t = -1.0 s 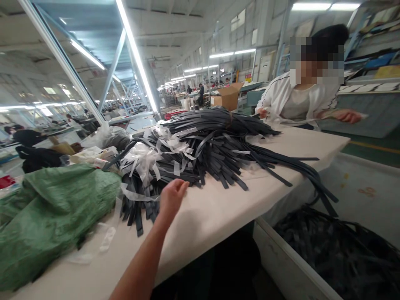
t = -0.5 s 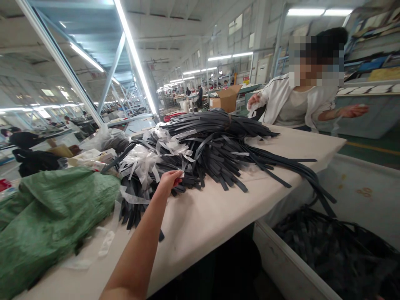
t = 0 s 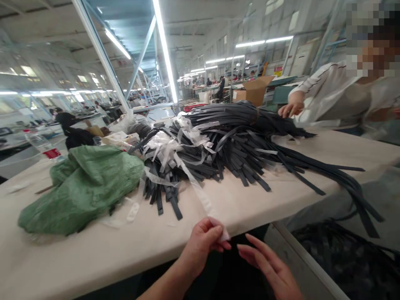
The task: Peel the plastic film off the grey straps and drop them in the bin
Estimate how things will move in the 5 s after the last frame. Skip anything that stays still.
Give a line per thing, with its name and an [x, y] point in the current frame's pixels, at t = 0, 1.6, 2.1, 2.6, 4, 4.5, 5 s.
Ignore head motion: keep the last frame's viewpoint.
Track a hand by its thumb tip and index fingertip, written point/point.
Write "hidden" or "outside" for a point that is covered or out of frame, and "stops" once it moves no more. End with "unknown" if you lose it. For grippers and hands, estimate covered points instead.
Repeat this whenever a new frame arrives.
grey strap: hidden [216, 199] [229, 249] [229, 244] [229, 235] [233, 254] [239, 271]
translucent white plastic film strip: [202, 197] [203, 236] [204, 237] [206, 240] [207, 232] [187, 216] [184, 212]
left hand: [225, 227]/[224, 231] [206, 232]/[209, 234] [221, 248]/[221, 253] [216, 250]/[220, 254] [213, 241]/[211, 249] [195, 221]/[195, 227] [193, 219]/[194, 220]
right hand: [250, 246]/[238, 232] [234, 210]/[237, 223] outside [213, 231]/[211, 235] [212, 221]/[208, 223] [233, 264]/[225, 258] [243, 281]/[233, 272]

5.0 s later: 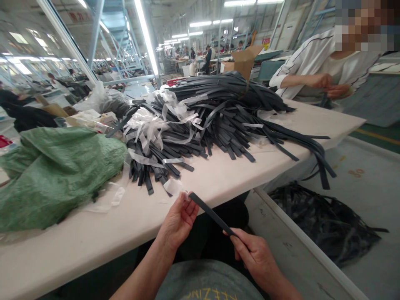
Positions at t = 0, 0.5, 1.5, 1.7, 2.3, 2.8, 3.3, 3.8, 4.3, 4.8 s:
grey strap: [228, 230] [228, 231] [312, 268] [304, 261] [349, 293] [307, 266] [285, 257] [292, 280] [289, 269] [297, 255]
translucent white plastic film strip: [175, 188] [178, 190] [248, 199] [254, 192] [359, 192] [317, 220] [295, 221] [285, 213] [285, 214] hidden
left hand: [184, 193]/[185, 195] [190, 194]/[189, 198] [308, 238]/[303, 239] [306, 231]/[301, 232] [378, 281]/[368, 291] [316, 255]/[308, 262] [300, 239]/[290, 241] [289, 225]/[286, 228] [285, 229]/[287, 235] [280, 230]/[294, 258]
right hand: [231, 237]/[222, 231] [230, 237]/[224, 237] [320, 290]/[300, 293] [304, 284]/[282, 276] [343, 295]/[307, 287] [305, 266]/[279, 263] [286, 260]/[265, 261] [314, 277]/[290, 253] [311, 286]/[296, 276] [304, 259]/[295, 255]

